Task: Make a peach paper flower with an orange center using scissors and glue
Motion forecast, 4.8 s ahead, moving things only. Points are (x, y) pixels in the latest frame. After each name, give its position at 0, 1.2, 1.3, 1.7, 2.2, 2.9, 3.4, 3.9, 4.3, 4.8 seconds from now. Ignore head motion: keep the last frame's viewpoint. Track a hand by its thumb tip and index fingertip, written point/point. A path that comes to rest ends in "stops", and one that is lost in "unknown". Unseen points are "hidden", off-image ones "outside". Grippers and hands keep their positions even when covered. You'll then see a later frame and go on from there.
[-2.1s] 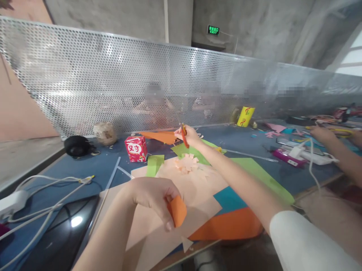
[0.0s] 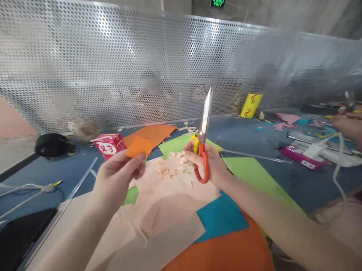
scissors with red and yellow handles: (203, 140) hidden hidden hidden hidden (181, 190) (182, 191) (181, 192) (180, 191) (178, 183)
small orange paper piece: (139, 148) (134, 168) (132, 167) (131, 167) (134, 170) (130, 171) (127, 172) (123, 174) (117, 173) (132, 155)
left hand: (146, 155)/(145, 155) (149, 165)/(154, 174) (147, 164)/(153, 174) (147, 164)/(151, 173) (150, 166)/(155, 178) (149, 168)/(155, 179) (146, 170)/(153, 182) (143, 172)/(147, 184) (141, 175)/(141, 186) (144, 160)/(145, 164)

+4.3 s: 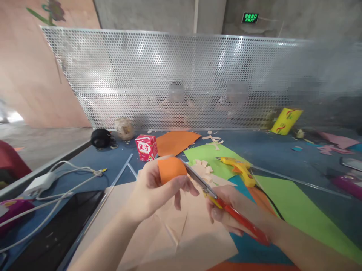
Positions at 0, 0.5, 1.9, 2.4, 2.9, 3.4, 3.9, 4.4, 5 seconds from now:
scissors with red and yellow handles: (216, 199) (215, 190) (214, 193) (215, 191) (215, 192) (215, 192) (215, 192) (214, 194) (216, 191)
small orange paper piece: (171, 170) (180, 156) (180, 162) (178, 158) (176, 147) (179, 159) (179, 160) (175, 150) (178, 158)
left hand: (191, 175)/(190, 185) (191, 162)/(189, 166) (192, 169)/(194, 174) (186, 167)/(187, 173) (180, 155)/(181, 158) (195, 167)/(196, 173) (194, 168)/(194, 177) (174, 154)/(171, 170) (187, 165)/(188, 174)
right hand: (200, 215)/(212, 215) (206, 197)/(212, 206) (206, 199)/(209, 210) (206, 198)/(213, 210) (205, 199)/(213, 213) (205, 197)/(209, 210) (205, 197)/(210, 210) (205, 200)/(213, 213) (206, 195)/(212, 210)

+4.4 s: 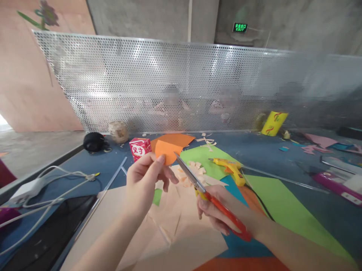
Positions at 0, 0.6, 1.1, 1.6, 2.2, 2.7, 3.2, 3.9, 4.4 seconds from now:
small orange paper piece: (167, 152) (170, 160) (167, 152) (172, 160) (171, 158) (170, 157) (171, 155) (170, 153) (176, 158)
left hand: (166, 157)/(163, 171) (179, 166)/(180, 175) (163, 156)/(162, 173) (176, 165)/(179, 174) (174, 159)/(175, 167) (171, 158)/(172, 166) (176, 159)/(173, 164) (169, 154)/(165, 164) (176, 160)/(170, 171)
right hand: (195, 199)/(204, 212) (196, 195)/(203, 209) (196, 196)/(203, 211) (196, 192)/(204, 209) (193, 198)/(203, 209) (192, 199)/(205, 210) (193, 199)/(203, 209) (192, 198)/(203, 209) (195, 189)/(203, 205)

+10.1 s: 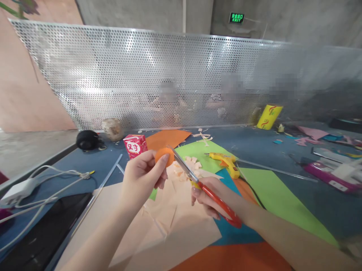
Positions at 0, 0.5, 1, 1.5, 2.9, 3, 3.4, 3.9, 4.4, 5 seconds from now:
left hand: (168, 156)/(164, 167) (167, 156)/(165, 167) (169, 156)/(167, 167) (164, 154)/(164, 165) (161, 151)/(162, 162) (162, 151)/(162, 163) (163, 153)/(161, 164) stops

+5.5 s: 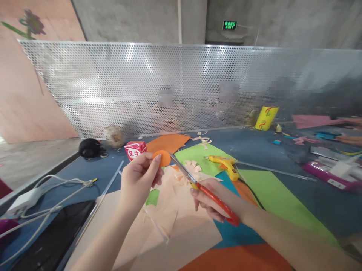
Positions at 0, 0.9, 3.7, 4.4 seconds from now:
scissors with red and yellow handles: (197, 185) (199, 184) (199, 195) (199, 194)
small orange paper piece: (162, 158) (160, 156) (166, 170) (164, 169)
left hand: (159, 155)/(159, 163) (164, 158)/(162, 158) (175, 165)/(165, 173) (173, 164)/(165, 172)
right hand: (187, 192)/(198, 205) (188, 188)/(195, 199) (186, 199)/(196, 212) (184, 201)/(196, 211)

